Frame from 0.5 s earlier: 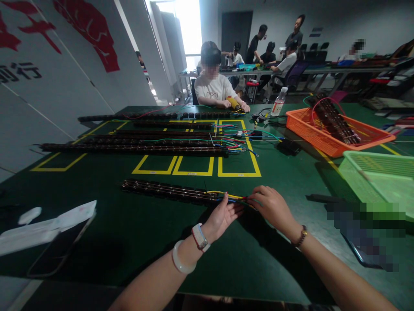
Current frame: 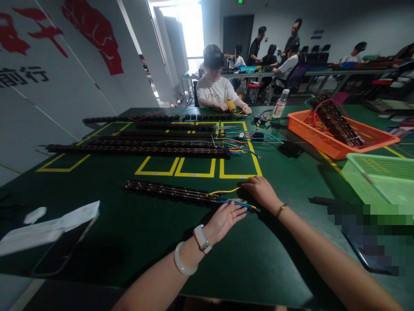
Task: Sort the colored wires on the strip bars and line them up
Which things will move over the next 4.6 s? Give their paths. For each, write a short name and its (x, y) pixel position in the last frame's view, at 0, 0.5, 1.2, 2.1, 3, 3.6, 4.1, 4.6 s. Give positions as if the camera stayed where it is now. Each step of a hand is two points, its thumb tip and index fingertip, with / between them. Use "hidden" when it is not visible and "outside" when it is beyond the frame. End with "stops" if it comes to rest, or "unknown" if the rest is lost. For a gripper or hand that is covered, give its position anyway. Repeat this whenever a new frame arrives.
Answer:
left hand: (235, 201)/(240, 202) (235, 202)/(241, 201) (233, 199)/(242, 209) (233, 200)/(243, 208) (239, 205)/(245, 213) (243, 208)/(249, 220) (244, 210)/(249, 221) (239, 206)/(245, 206)
right hand: (245, 188)/(241, 186) (250, 202)/(250, 198) (253, 196)/(252, 195) (252, 195)/(255, 202) (249, 206)/(254, 209) (239, 194)/(238, 190) (232, 205)/(237, 205) (233, 202)/(238, 204)

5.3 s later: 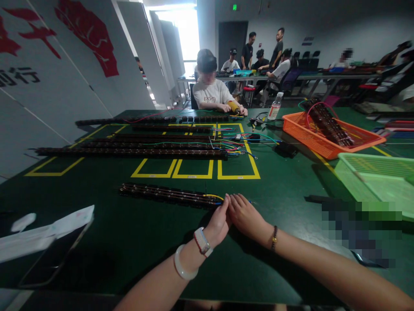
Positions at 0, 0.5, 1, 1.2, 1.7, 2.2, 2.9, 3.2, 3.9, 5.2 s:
left hand: (229, 198)/(233, 197) (228, 196)/(238, 199) (226, 195)/(237, 201) (227, 196)/(239, 200) (230, 198)/(237, 201) (229, 197)/(238, 201) (232, 199)/(240, 203) (232, 200)/(239, 207) (231, 200)/(237, 207) (240, 207)/(244, 218)
right hand: (231, 212)/(224, 201) (246, 218)/(248, 216) (249, 213)/(249, 213) (252, 203)/(250, 202) (242, 186)/(240, 186) (246, 195)/(245, 194) (252, 204)/(259, 206) (248, 192)/(256, 195) (246, 200)/(248, 195) (250, 207)/(246, 205)

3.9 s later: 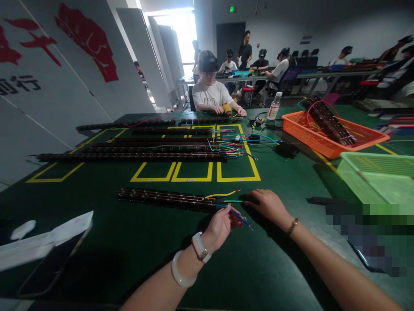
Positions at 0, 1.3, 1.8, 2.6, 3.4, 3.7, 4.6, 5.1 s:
left hand: (231, 204)/(237, 211) (240, 211)/(244, 222) (241, 211)/(245, 223) (240, 212)/(246, 225) (230, 203)/(235, 205) (231, 204)/(234, 204) (230, 202)/(239, 205) (230, 203)/(239, 205)
right hand: (247, 203)/(248, 198) (250, 211)/(246, 208) (255, 184)/(252, 184) (229, 210)/(232, 210) (231, 212)/(231, 212) (233, 217)/(226, 208) (241, 214)/(245, 224) (240, 210)/(247, 220)

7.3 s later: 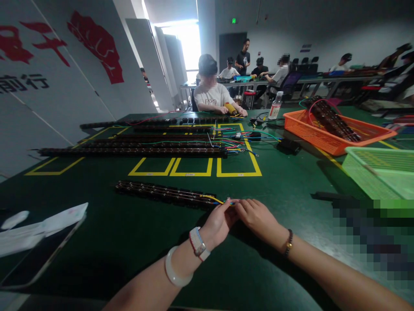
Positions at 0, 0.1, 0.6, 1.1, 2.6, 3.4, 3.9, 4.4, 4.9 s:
left hand: (232, 200)/(236, 201) (231, 199)/(236, 201) (237, 202)/(239, 200) (236, 202)/(240, 202) (232, 198)/(241, 204) (232, 198)/(240, 204) (231, 197)/(243, 202) (245, 208)/(252, 216) (247, 209)/(252, 217)
right hand: (240, 210)/(235, 208) (242, 210)/(235, 207) (246, 200)/(242, 199) (236, 178)/(235, 179) (249, 191)/(252, 192) (250, 195)/(253, 193) (256, 212)/(245, 210) (248, 209)/(244, 208) (233, 189)/(228, 184)

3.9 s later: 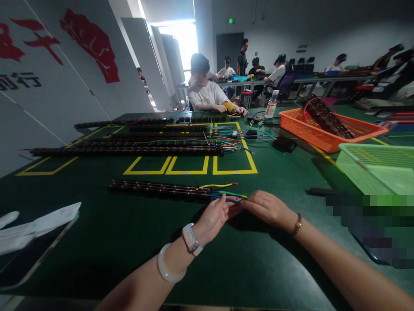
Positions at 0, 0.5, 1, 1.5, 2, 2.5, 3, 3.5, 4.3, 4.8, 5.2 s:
left hand: (226, 193)/(237, 198) (239, 204)/(247, 212) (241, 205)/(246, 213) (240, 205)/(247, 214) (223, 194)/(236, 199) (224, 193)/(228, 194) (225, 194)/(229, 194) (227, 195)/(234, 194) (226, 193)/(233, 197) (230, 198)/(234, 198) (228, 196)/(234, 198)
right hand: (250, 207)/(239, 206) (243, 205)/(239, 205) (228, 185)/(223, 181) (225, 200)/(233, 199) (226, 195)/(234, 198) (227, 202)/(227, 202) (225, 211)/(221, 196) (248, 213)/(251, 210) (246, 210)/(249, 213) (242, 178)/(241, 178) (236, 183)/(236, 183)

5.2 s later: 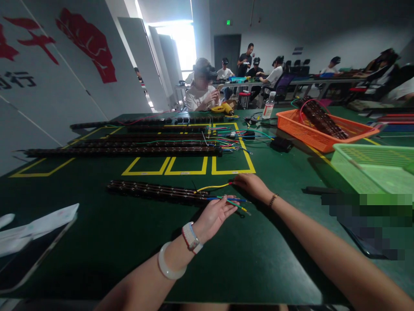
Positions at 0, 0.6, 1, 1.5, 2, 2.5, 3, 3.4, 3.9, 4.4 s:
left hand: (227, 196)/(233, 197) (229, 195)/(235, 196) (229, 195)/(236, 198) (228, 196)/(233, 199) (229, 196)/(234, 200) (229, 195)/(236, 199) (236, 201)/(242, 211) stops
right hand: (235, 182)/(235, 182) (243, 219)/(249, 212) (246, 196)/(252, 199) (241, 187)/(246, 188) (246, 194)/(246, 192) (247, 204)/(239, 200) (242, 206)/(239, 207) (241, 202)/(240, 201) (228, 194)/(225, 186) (223, 200)/(230, 200)

